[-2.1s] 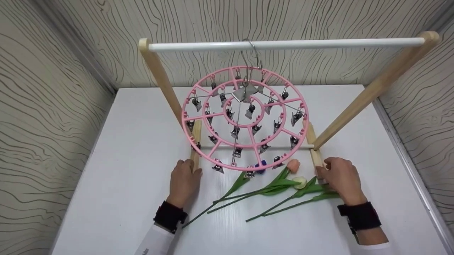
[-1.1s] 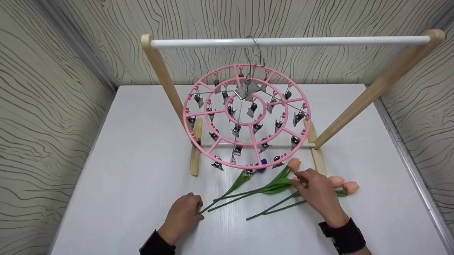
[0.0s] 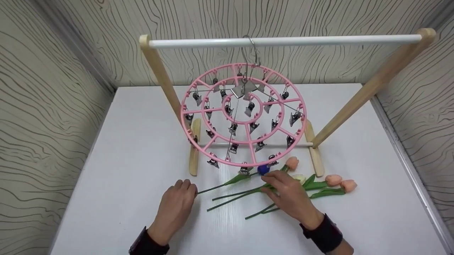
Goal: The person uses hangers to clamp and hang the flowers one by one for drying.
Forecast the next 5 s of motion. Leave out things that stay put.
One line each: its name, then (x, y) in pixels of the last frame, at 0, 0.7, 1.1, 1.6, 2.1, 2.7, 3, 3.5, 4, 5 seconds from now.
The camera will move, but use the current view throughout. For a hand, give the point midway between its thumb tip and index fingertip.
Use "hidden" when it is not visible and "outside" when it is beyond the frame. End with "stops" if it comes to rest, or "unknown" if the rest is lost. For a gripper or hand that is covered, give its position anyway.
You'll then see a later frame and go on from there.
blue tulip: (232, 181) (246, 179) (249, 180) (250, 180) (243, 183) (242, 182) (237, 179) (226, 176) (227, 175) (236, 174)
left hand: (198, 200) (206, 194) (220, 194) (236, 199) (243, 191) (247, 186) (240, 184) (231, 180) (233, 180) (242, 180)
right hand: (268, 191) (251, 185) (258, 185) (256, 186) (248, 189) (248, 187) (252, 180) (242, 170) (242, 170) (246, 167)

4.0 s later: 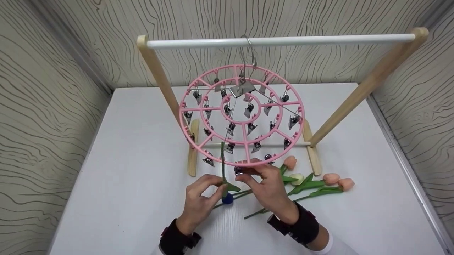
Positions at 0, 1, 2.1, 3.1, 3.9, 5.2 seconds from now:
blue tulip: (225, 183) (234, 183) (234, 178) (217, 177) (206, 169) (203, 165)
white tulip: (252, 191) (252, 191) (252, 191) (252, 191) (260, 188) (262, 187)
left hand: (232, 190) (240, 190) (240, 187) (224, 182) (212, 174) (207, 170)
right hand: (241, 179) (245, 176) (242, 177) (261, 193) (267, 197) (271, 196)

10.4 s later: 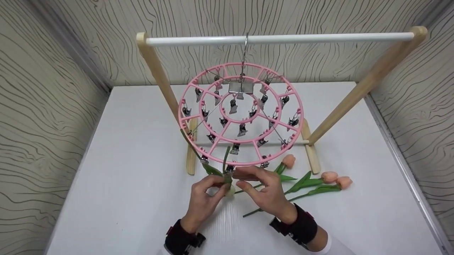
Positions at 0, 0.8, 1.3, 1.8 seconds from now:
white tulip: (227, 176) (213, 173) (208, 169) (204, 165)
left hand: (234, 189) (223, 186) (219, 182) (214, 178)
right hand: (242, 183) (267, 188) (273, 189) (277, 187)

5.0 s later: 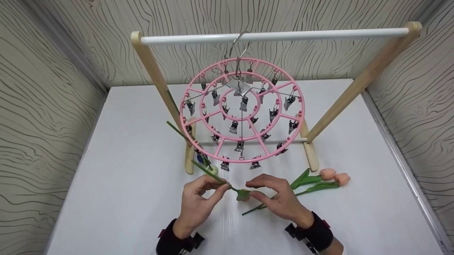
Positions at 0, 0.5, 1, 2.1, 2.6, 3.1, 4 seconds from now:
pink tulip: (237, 191) (227, 186) (222, 181) (224, 176) stops
left hand: (232, 191) (226, 186) (221, 181) (223, 176) stops
right hand: (254, 195) (246, 184) (235, 169) (232, 173) (231, 174) (229, 173) (249, 190)

